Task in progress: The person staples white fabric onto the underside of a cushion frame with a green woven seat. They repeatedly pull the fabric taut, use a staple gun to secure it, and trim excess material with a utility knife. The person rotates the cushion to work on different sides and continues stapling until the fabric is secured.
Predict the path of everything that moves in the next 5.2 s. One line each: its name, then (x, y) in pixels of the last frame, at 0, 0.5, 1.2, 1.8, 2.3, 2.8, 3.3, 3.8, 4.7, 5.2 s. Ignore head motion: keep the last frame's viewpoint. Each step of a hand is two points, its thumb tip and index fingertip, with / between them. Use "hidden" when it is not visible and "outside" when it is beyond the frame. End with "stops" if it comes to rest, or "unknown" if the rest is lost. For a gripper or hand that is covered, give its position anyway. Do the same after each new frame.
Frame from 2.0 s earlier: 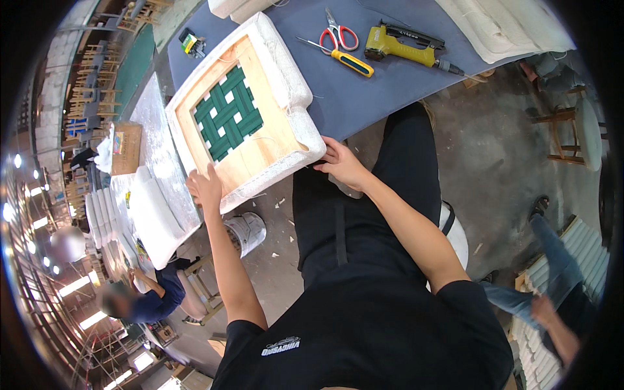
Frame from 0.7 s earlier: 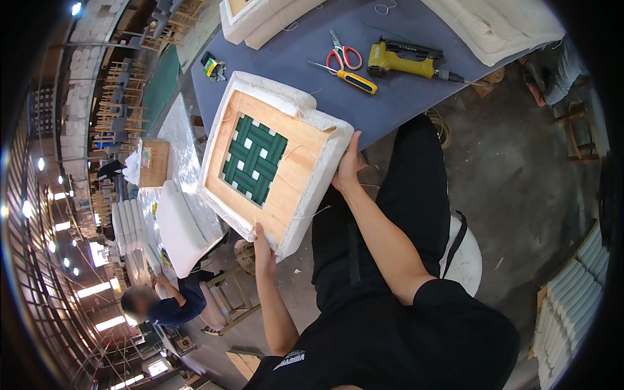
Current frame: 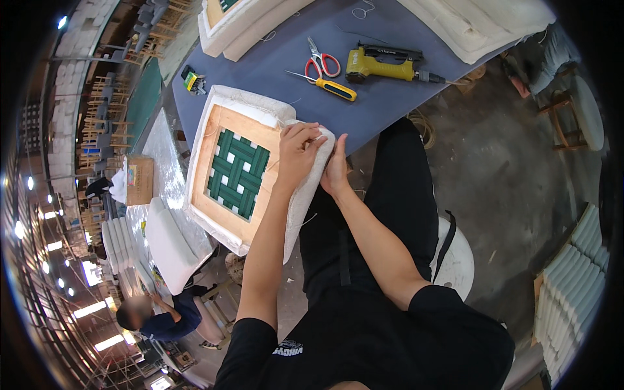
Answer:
yellow-handled screwdriver tool: (326, 85) (326, 85) (323, 86) (329, 90) (385, 172) (374, 159) (364, 161) (380, 175) stops
left hand: (325, 138)/(321, 132) (320, 137)/(319, 132) (314, 153)/(314, 148) (324, 147)/(320, 144) (267, 140)/(262, 131) (265, 139)/(259, 123) stops
right hand: (347, 131)/(315, 124) (336, 126)/(319, 122) (331, 97)/(332, 83) (336, 97)/(334, 81) (402, 184)/(397, 162) (408, 171)/(383, 149) (404, 170)/(377, 151) (397, 187)/(388, 164) stops

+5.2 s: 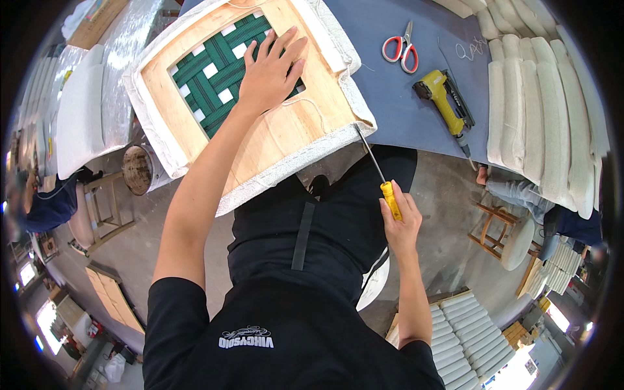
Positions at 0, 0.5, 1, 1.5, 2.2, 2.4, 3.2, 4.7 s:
white cushion with wooden frame and green webbing: (244, 82) (245, 81) (248, 80) (248, 80) (248, 80) (238, 84) (232, 87) (244, 80)
yellow-handled screwdriver tool: (386, 186) (379, 190) (365, 192) (280, 227) (402, 73) (390, 68) stops
left hand: (302, 61)/(306, 38) (303, 61)/(308, 38) (286, 75)/(298, 60) (201, 190)/(207, 181) (225, 157)/(228, 141) (329, 136)/(335, 118) (347, 118)/(337, 116) (354, 111)/(348, 109)
right hand: (382, 200)/(392, 179) (381, 201)/(371, 192) (372, 195)/(351, 198) (295, 231)/(284, 228) (408, 91)/(421, 78) (376, 128)/(381, 118) (303, 153)/(300, 132) (386, 88)/(378, 86)

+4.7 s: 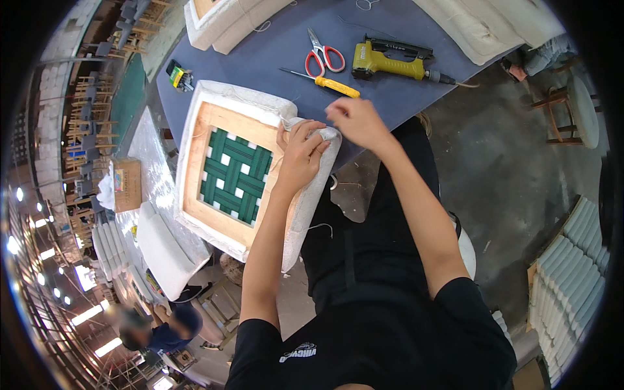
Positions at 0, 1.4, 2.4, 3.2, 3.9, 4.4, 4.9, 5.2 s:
yellow-green pneumatic staple gun: (389, 60) (376, 49) (352, 157) (360, 151) (359, 151) (356, 157) (360, 156) (426, 171)
left hand: (324, 142)/(319, 144) (328, 146)/(330, 144) (326, 148)/(336, 140) (328, 147)/(336, 142) (322, 146)/(328, 141) (305, 134)/(298, 137) (307, 135)/(306, 131) (326, 141)/(322, 120)
right hand: (329, 104)/(329, 105) (386, 59)/(380, 29) (359, 174)/(353, 151) (362, 171)/(359, 149) (360, 170)/(359, 154) (359, 176)/(355, 154) (363, 176)/(363, 159) (413, 186)/(420, 177)

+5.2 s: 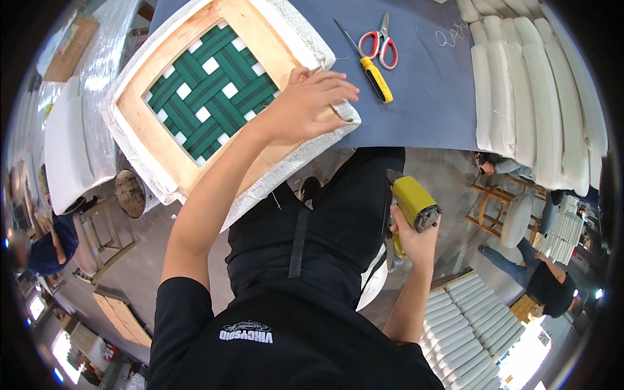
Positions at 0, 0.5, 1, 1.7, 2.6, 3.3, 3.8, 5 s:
white cushion with wooden frame and green webbing: (222, 99) (222, 99) (219, 99) (155, 62) (227, 113) (229, 103) (222, 104) (219, 104)
yellow-green pneumatic staple gun: (413, 202) (411, 209) (416, 208) (417, 211) (416, 215) (412, 209) (369, 190) (365, 189)
left hand: (339, 119)/(350, 98) (332, 112)/(345, 102) (280, 168)/(290, 151) (92, 176)/(132, 152) (306, 164)/(303, 154) (318, 154)/(315, 152) (320, 154)/(317, 151) (312, 143)/(314, 140)
right hand: (391, 205)/(397, 200) (395, 212)/(406, 195) (397, 213)/(414, 192) (401, 215)/(424, 191) (401, 221)/(418, 195) (400, 210)/(411, 189) (353, 196)/(360, 168) (349, 195)/(353, 167)

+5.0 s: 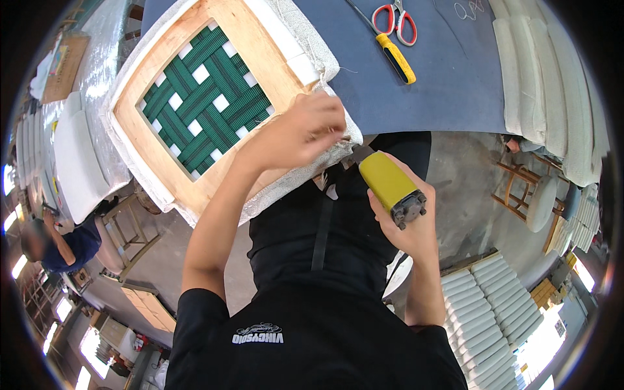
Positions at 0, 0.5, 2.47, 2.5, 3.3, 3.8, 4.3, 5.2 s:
white cushion with wooden frame and green webbing: (222, 101) (219, 104) (157, 154) (160, 148) (195, 122) (194, 121) (199, 112) (190, 91)
yellow-green pneumatic staple gun: (391, 186) (373, 183) (466, 68) stops
left hand: (331, 134)/(333, 131) (304, 151)/(309, 145) (244, 205)/(195, 189) (247, 202)/(202, 184) (275, 180)/(273, 157) (277, 177)/(275, 154) (195, 210)/(202, 189) (237, 200)/(226, 200)
right hand: (374, 191)/(377, 159) (365, 199)/(370, 155) (424, 66)/(425, 47) (415, 69)/(416, 51) (306, 178)/(300, 128) (287, 181)/(301, 119) (284, 91)/(300, 72) (370, 53)/(389, 36)

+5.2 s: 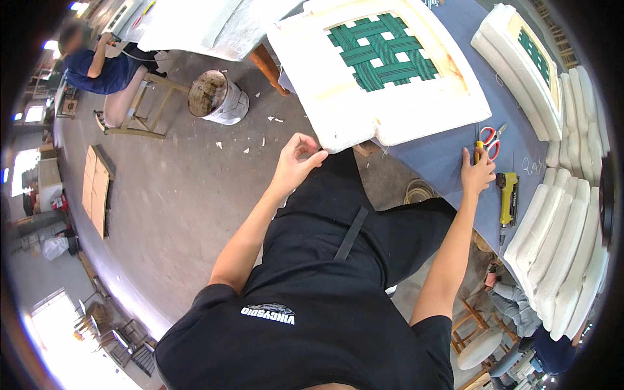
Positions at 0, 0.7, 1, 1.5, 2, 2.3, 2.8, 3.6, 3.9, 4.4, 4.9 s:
yellow-handled screwdriver tool: (480, 147) (435, 210) (384, 193) (384, 180) (382, 173) (379, 171) (374, 185) (384, 182) (378, 188) (368, 191) (365, 193)
left hand: (327, 152)/(317, 145) (339, 132)/(312, 104) (342, 136)/(319, 101) (339, 141)/(317, 102) (344, 141)/(319, 104) (343, 144)/(322, 110) (342, 139)/(322, 109) (342, 141)/(321, 108) (342, 143)/(320, 109) (345, 137)/(321, 108) (345, 138)/(323, 110)
right hand: (465, 148)/(481, 148) (428, 219)/(440, 210) (387, 211)/(397, 195) (398, 203)/(403, 180) (398, 206)/(404, 178) (389, 208)/(396, 180) (379, 205)/(379, 192) (391, 204)/(395, 184) (389, 204)/(379, 194) (375, 207)/(369, 198) (377, 204)/(359, 208)

